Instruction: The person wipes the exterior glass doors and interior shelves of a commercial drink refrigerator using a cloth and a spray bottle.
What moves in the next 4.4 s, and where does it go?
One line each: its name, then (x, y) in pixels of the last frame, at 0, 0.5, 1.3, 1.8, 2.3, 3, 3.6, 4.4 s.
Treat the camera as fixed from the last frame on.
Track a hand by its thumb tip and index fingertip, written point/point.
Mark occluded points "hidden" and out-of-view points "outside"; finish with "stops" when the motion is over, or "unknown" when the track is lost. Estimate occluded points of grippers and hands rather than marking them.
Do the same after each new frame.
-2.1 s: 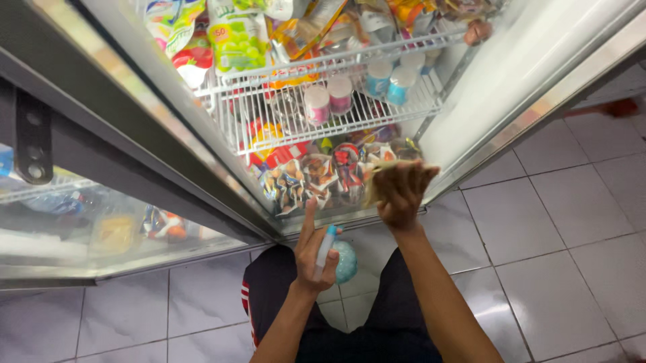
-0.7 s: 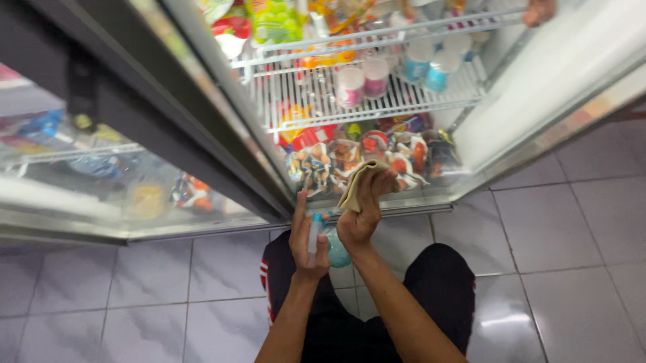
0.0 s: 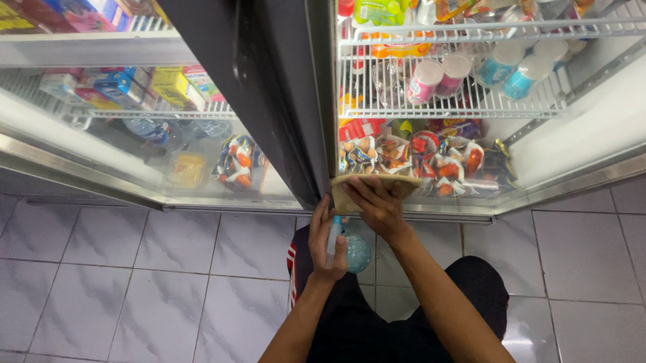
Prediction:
teal spray bottle: (348, 250) (409, 252) (433, 253) (373, 252) (357, 252) (426, 253) (450, 257) (353, 254)
folded yellow cloth: (371, 192) (459, 194) (509, 203) (397, 197) (376, 198) (490, 202) (510, 211) (372, 202)
left hand: (340, 237)/(344, 214) (415, 234)/(414, 221) (446, 230)/(440, 219) (369, 232)/(366, 209) (353, 236)/(351, 218) (436, 231)/(432, 223) (466, 234)/(459, 225) (343, 238)/(342, 222)
right hand: (354, 195)/(345, 183) (449, 205)/(436, 195) (498, 201)/(534, 194) (386, 207)/(389, 187) (369, 213)/(355, 197) (477, 212)/(466, 199) (503, 211)/(520, 201) (364, 214)/(349, 196)

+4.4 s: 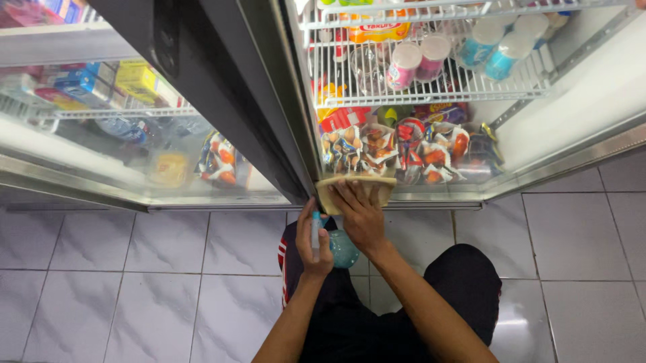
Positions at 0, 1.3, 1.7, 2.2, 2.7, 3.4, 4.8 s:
teal spray bottle: (335, 245) (365, 240) (355, 243) outside hidden hidden hidden
folded yellow cloth: (355, 192) (396, 196) (372, 198) outside hidden hidden hidden
left hand: (324, 229)/(324, 213) (357, 223)/(354, 202) (348, 220)/(352, 204) outside unknown
right hand: (348, 204)/(331, 187) (387, 206)/(395, 185) (383, 213)/(379, 204) outside unknown

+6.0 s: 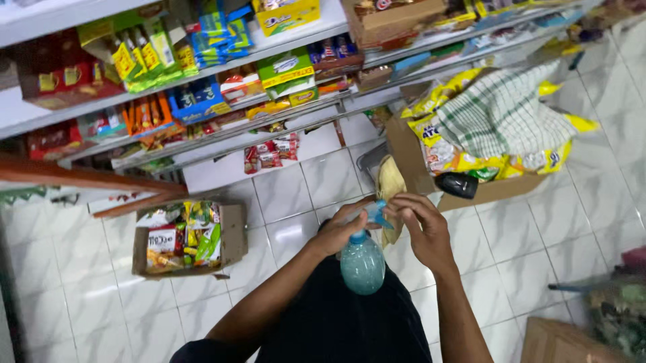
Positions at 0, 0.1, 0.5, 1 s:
teal spray bottle: (362, 255) (358, 245) (326, 250) (267, 214)
folded yellow cloth: (390, 197) (384, 190) (331, 204) (305, 194)
left hand: (364, 212)/(377, 200) (360, 205)/(372, 194) (296, 208)/(321, 197) (271, 197)/(268, 185)
right hand: (400, 210)/(394, 199) (386, 203)/(390, 191) (337, 206)/(341, 192) (301, 192)/(308, 185)

